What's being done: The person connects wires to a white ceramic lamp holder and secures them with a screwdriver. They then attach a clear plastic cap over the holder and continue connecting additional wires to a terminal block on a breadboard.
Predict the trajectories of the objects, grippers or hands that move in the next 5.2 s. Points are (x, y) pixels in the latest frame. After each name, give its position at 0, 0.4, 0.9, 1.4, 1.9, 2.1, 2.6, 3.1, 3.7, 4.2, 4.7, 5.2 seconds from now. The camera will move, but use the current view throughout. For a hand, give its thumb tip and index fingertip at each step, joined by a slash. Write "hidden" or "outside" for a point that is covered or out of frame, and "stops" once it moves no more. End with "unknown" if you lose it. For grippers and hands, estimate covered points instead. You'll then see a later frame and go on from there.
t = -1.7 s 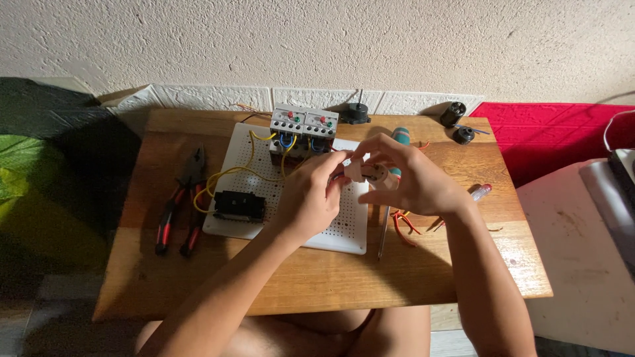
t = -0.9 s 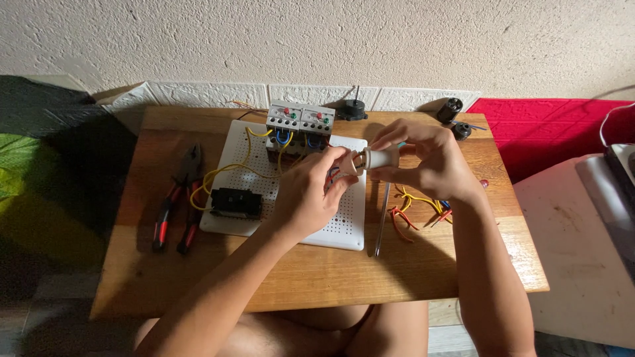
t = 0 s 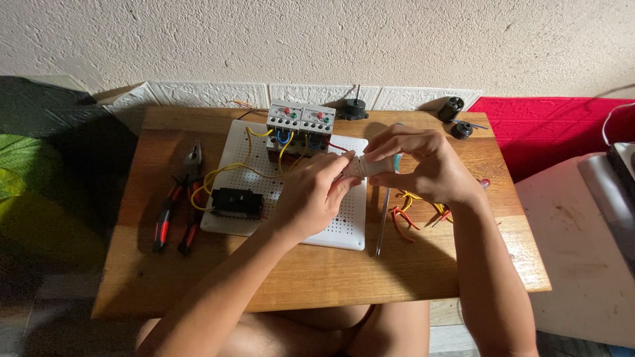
left hand: (357, 176)/(356, 157) (357, 174)/(356, 161) (356, 174)/(357, 159) (355, 181)/(359, 158) (351, 173)/(357, 158) (352, 175)/(357, 161) (344, 168)/(353, 156) (342, 170)/(352, 167) (346, 174)/(350, 170) (348, 175)/(353, 175) (348, 177)/(352, 175) (349, 177)/(349, 169)
right hand: (371, 182)/(367, 161) (369, 185)/(366, 166) (370, 186)/(367, 165) (372, 184)/(365, 160) (361, 177)/(350, 154) (361, 180)/(350, 153) (356, 184)/(347, 157) (356, 177)/(354, 154) (371, 182)/(370, 151) (370, 184)/(367, 157) (369, 182)/(367, 159) (365, 184)/(365, 156)

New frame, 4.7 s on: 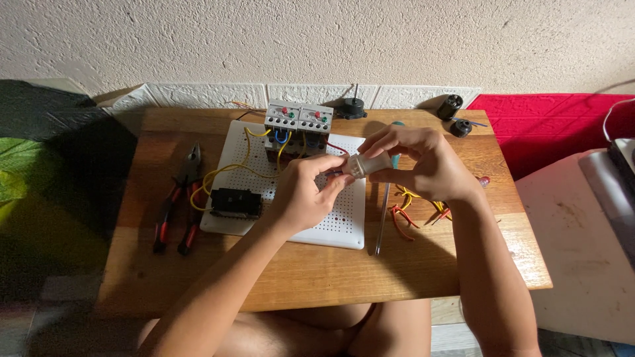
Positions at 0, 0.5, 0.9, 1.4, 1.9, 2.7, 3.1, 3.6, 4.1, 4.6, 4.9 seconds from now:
left hand: (346, 174)/(351, 172) (347, 174)/(348, 166) (348, 175)/(345, 166) (350, 173)/(349, 162) (351, 176)/(352, 163) (350, 179)/(355, 149) (353, 179)/(354, 146) (348, 173)/(355, 148) (351, 179)/(354, 144) (351, 182)/(355, 144) (357, 181)/(351, 144)

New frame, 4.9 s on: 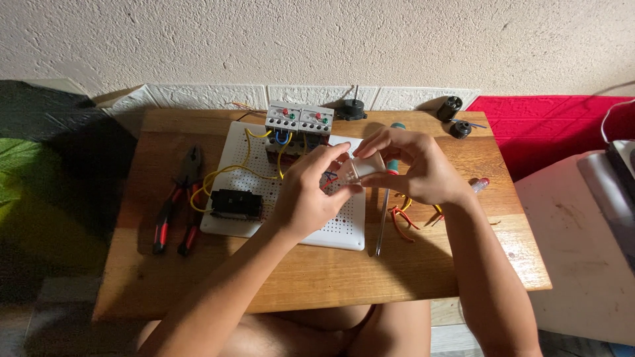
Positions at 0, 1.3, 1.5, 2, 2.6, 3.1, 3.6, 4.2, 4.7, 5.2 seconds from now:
right hand: (361, 186)/(360, 158) (364, 186)/(362, 157) (364, 188)/(362, 160) (361, 189)/(360, 162) (361, 190)/(360, 163) (362, 188)/(362, 161) (358, 186)/(358, 159) (358, 180)/(358, 152) stops

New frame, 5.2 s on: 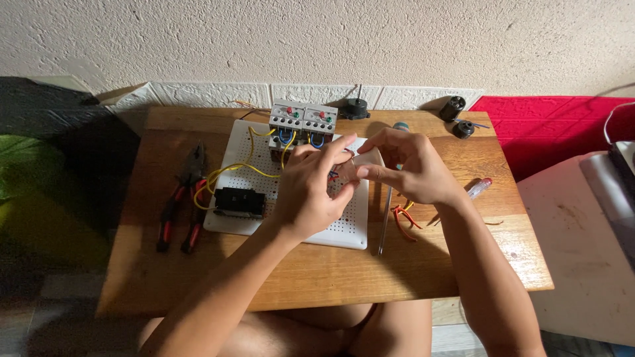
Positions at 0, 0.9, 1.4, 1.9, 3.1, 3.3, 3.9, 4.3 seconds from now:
left hand: (354, 180)/(356, 135) (347, 184)/(352, 132) (353, 180)/(359, 148) (350, 179)/(353, 138) (353, 179)/(352, 138) (356, 180)/(357, 139) (361, 184)/(359, 148) (360, 185)/(360, 147)
right hand: (357, 178)/(358, 154) (362, 183)/(361, 158) (354, 165)/(356, 155) (353, 178)/(353, 154) (358, 168)/(356, 156) (359, 177)/(357, 157) stops

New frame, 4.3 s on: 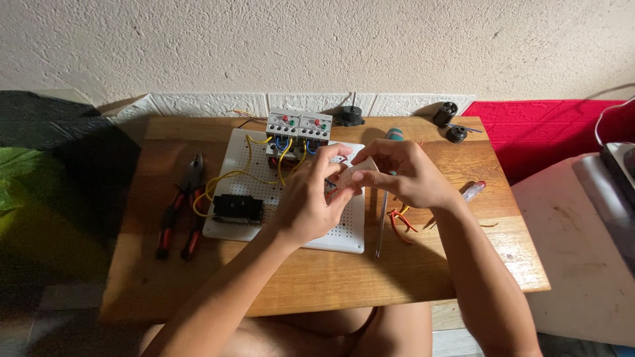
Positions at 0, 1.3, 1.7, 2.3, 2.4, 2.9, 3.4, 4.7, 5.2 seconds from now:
translucent white holder cap: (344, 179) (362, 174) stops
black cylindrical lamp socket: (446, 113) (446, 113) (446, 113) (438, 117) (436, 122) (427, 139) stops
clear tester screwdriver with red cap: (467, 195) (467, 195) (467, 195) (467, 195) (467, 195) (467, 195) (467, 195) (457, 202) (451, 184)
left hand: (355, 189)/(354, 152) (322, 154)/(326, 146) (319, 152)/(319, 145) (285, 133)/(291, 131) (291, 134)/(294, 133) (289, 133)/(294, 132) (303, 143)/(302, 142) (297, 140)/(292, 114) (296, 138)/(269, 99)
right hand: (351, 181)/(349, 167) (380, 180)/(373, 148) (452, 127)/(467, 111) (426, 142)/(442, 109) (429, 140)/(441, 115) (428, 143)/(434, 133) (423, 143)/(433, 128) (467, 198)/(460, 186) (473, 176)/(466, 155)

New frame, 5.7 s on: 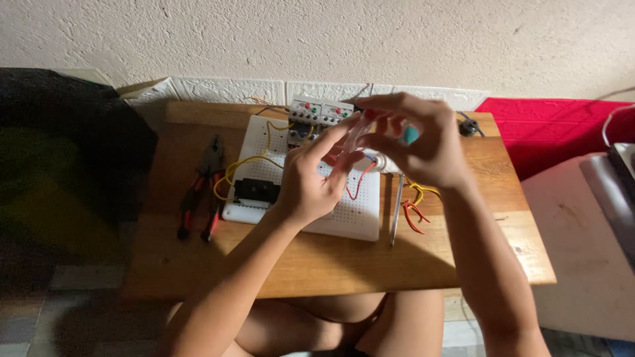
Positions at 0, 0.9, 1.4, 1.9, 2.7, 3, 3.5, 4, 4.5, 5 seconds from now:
left hand: (361, 155)/(358, 123) (357, 145)/(344, 110) (358, 141)/(363, 112) (364, 142)/(376, 119) (372, 143)/(380, 125) (367, 135)/(383, 118) (354, 139)/(378, 118) (363, 142)/(383, 123) (362, 139)/(378, 120) (344, 146)/(366, 119)
right hand: (360, 140)/(363, 104) (360, 151)/(352, 147) (360, 154)/(350, 146) (358, 159)/(351, 154) (360, 159)/(349, 152) (358, 160)/(349, 154) (357, 157)/(345, 149) (361, 161)/(351, 151) (362, 151)/(355, 137) (378, 155)/(371, 151)

